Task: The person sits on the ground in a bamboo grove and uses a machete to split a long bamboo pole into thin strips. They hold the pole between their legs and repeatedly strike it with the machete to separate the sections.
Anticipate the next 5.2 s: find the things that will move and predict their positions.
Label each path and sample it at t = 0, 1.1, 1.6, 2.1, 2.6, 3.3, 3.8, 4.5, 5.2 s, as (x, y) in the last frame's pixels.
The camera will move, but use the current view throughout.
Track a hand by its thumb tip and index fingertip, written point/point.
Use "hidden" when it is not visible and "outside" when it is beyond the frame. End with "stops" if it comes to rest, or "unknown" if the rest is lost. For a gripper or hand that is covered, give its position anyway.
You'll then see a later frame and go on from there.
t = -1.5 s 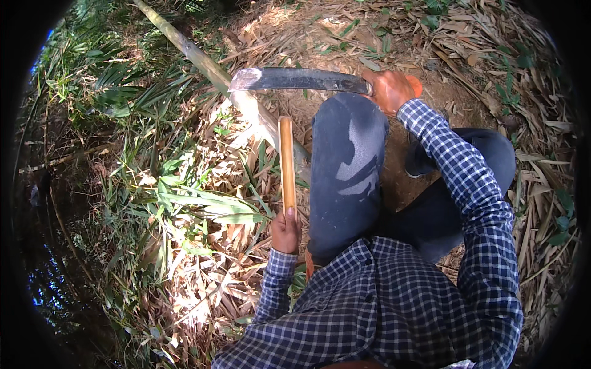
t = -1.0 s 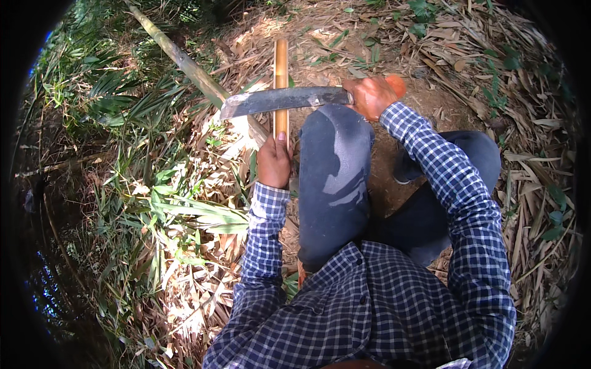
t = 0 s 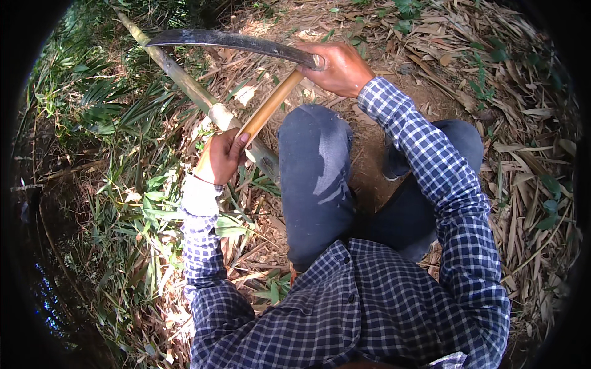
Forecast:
machete with orange handle: (259, 45) (277, 33) (300, 102) (296, 107) (301, 93) (284, 47) (294, 79) (300, 96) (296, 100)
short split bamboo strip: (256, 120) (250, 48) (268, 83) (261, 91) (269, 175) (132, 96) (242, 71) (268, 125) (264, 90)
left hand: (248, 133)/(245, 149) (260, 69)/(268, 69) (275, 110)/(280, 118) (266, 128)/(276, 136) (267, 216)/(277, 223) (153, 115)/(154, 116) (249, 99)/(259, 106) (270, 165)/(281, 177) (270, 129)/(278, 136)
right hand: (299, 71)/(302, 49) (318, 69)/(329, 59) (339, 104)/(338, 98) (337, 101)/(333, 94) (343, 101)/(345, 95) (320, 84)/(324, 76) (333, 95)/(337, 82) (339, 104)/(343, 90) (337, 101)/(339, 91)

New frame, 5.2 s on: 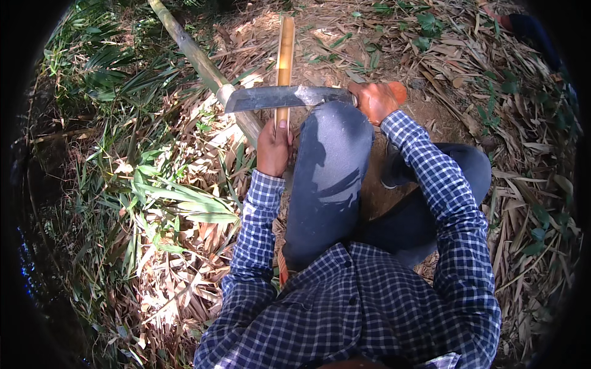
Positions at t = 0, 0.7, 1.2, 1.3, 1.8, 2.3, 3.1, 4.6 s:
short split bamboo strip: (284, 79) (292, 59) (285, 105) (285, 115) (266, 164) (293, 64) (275, 159) (286, 131)
left hand: (284, 119)/(290, 128) (287, 94)/(293, 102) (279, 146)/(286, 146) (278, 159)/(285, 158) (265, 207)/(268, 203) (291, 102)/(296, 111) (270, 211)/(278, 206) (278, 175)/(287, 176)

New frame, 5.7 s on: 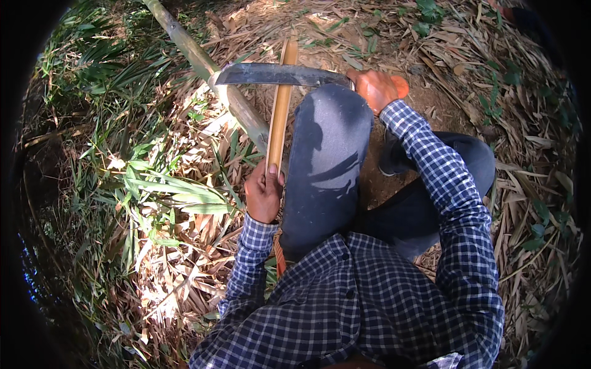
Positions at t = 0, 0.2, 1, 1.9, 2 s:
short split bamboo strip: (281, 113) (274, 144) (285, 45) (276, 140) (275, 142)
left hand: (273, 164)/(281, 166) (270, 195)/(278, 192) (280, 81)/(287, 87) (271, 192)/(276, 185) (269, 197)/(275, 190)

